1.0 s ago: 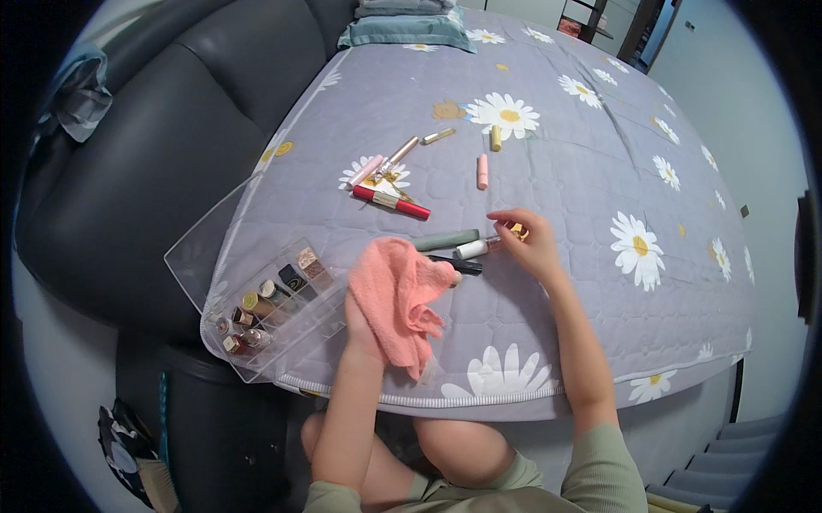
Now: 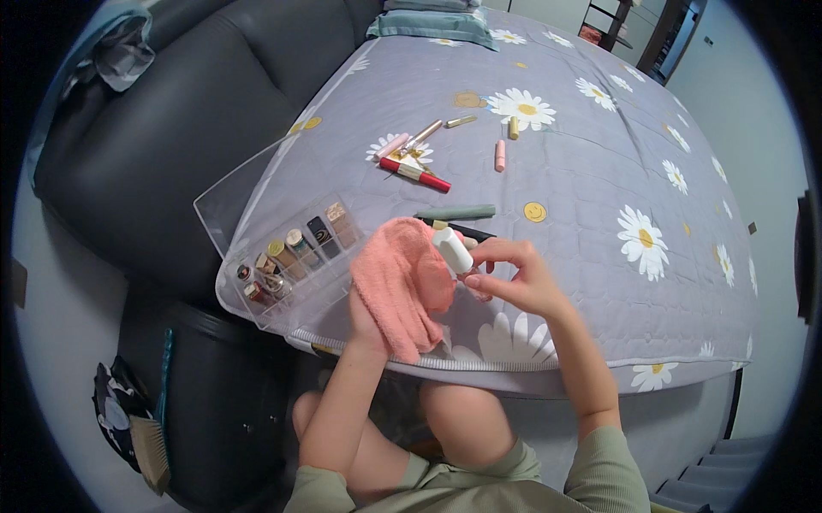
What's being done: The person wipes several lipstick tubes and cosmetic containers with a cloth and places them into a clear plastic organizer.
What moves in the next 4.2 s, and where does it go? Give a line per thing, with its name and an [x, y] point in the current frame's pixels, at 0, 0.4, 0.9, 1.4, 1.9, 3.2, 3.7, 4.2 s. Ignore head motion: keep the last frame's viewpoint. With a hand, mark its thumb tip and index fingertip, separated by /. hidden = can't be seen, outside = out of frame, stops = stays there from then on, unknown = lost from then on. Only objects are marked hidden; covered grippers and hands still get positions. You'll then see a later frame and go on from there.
pink cloth: [399, 282] [372, 302] [295, 322] [296, 311] [296, 325] [303, 313] [323, 307] [336, 308]
lip gloss tube with white cap: [464, 267] [405, 286] [323, 314] [351, 315] [344, 322] [350, 320] [354, 298] [343, 299]
left hand: [384, 247]/[427, 235] [376, 284]/[398, 257] [293, 307]/[300, 291] [303, 311]/[295, 289] [313, 313]/[308, 293] [265, 309]/[294, 282] [311, 307]/[327, 280] [345, 307]/[328, 287]
right hand: [473, 281]/[469, 266] [412, 303]/[407, 294] [340, 356]/[336, 336] [361, 348]/[369, 339] [356, 355]/[362, 345] [367, 329]/[351, 321] [370, 285]/[364, 324] [368, 302]/[345, 314]

